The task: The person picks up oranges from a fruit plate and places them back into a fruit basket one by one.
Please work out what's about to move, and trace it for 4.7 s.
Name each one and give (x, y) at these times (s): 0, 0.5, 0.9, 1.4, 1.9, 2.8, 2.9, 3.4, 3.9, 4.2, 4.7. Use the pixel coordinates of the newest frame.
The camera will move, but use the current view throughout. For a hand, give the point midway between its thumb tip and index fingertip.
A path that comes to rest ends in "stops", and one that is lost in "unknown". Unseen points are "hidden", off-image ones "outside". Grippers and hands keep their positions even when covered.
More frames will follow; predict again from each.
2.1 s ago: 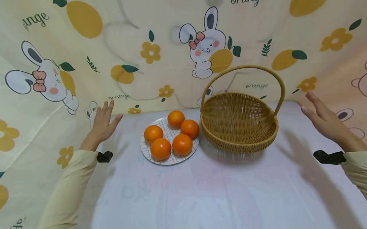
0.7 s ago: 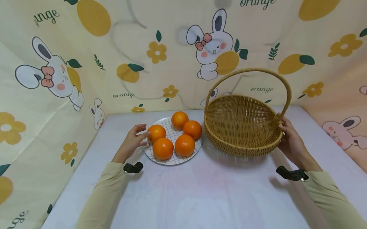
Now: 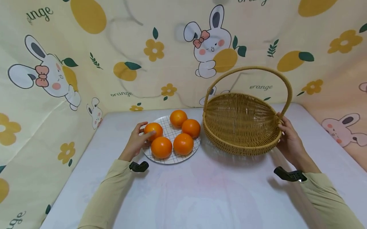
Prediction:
orange: (153, 132) (148, 123) (155, 119) (176, 113) (203, 112) (230, 100) (232, 99) (239, 102) (237, 113) (236, 121) (238, 128)
left hand: (155, 126) (151, 118) (158, 114) (178, 107) (205, 106) (233, 93) (235, 92) (244, 96) (242, 108) (242, 117) (244, 124)

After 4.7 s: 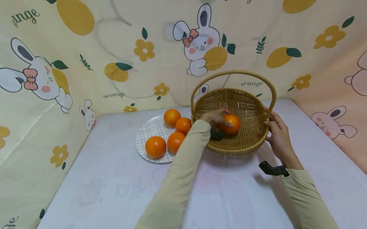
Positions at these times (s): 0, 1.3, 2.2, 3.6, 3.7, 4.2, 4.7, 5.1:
orange: (230, 125) (230, 128) (224, 129) stops
orange: (155, 147) (155, 147) (155, 147) (155, 147) (155, 147) (154, 147) (151, 136) (163, 126)
left hand: (235, 120) (237, 121) (232, 108) (159, 129) (158, 132) (160, 141) (158, 131) (170, 120)

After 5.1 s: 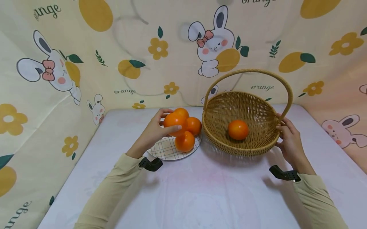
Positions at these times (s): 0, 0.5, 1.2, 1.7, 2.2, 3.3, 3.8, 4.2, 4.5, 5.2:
orange: (175, 125) (201, 113) (229, 110) (236, 104) (235, 102) (230, 113) (232, 120) (231, 121) (232, 122) (235, 122)
left hand: (181, 119) (205, 108) (234, 104) (241, 98) (241, 97) (235, 107) (236, 114) (236, 115) (235, 115) (241, 107)

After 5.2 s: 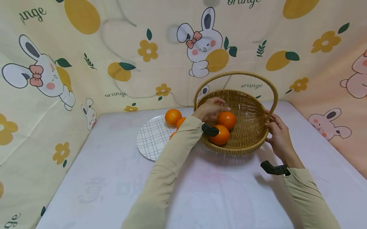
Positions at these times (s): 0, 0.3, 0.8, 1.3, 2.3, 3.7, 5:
orange: (174, 138) (174, 138) (174, 138) (174, 138) (178, 141) (186, 123) (226, 114)
left hand: (232, 106) (234, 102) (217, 105) (181, 112) (182, 136) (189, 119) (232, 107)

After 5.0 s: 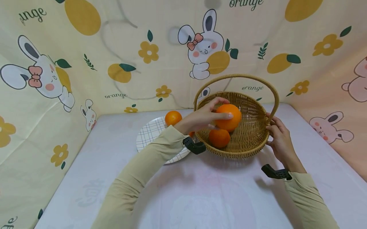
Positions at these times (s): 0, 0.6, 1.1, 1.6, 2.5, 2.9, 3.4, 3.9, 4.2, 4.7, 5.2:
orange: (228, 117) (239, 118) (243, 125) (243, 127) (246, 132) (247, 136) (243, 136) stops
left hand: (233, 109) (245, 111) (251, 119) (250, 121) (254, 128) (253, 131) (248, 131) (247, 129) (249, 122) (233, 110) (204, 105)

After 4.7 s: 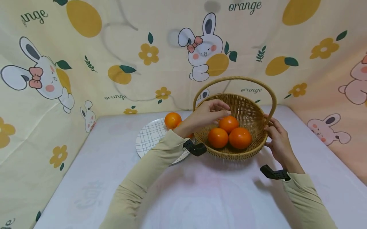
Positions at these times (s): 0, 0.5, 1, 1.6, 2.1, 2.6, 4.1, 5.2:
orange: (185, 130) (185, 130) (185, 130) (185, 130) (185, 130) (185, 130) (183, 119) (217, 111)
left hand: (232, 112) (204, 106) (184, 107) (179, 117) (182, 123) (187, 126) (186, 116) (222, 105)

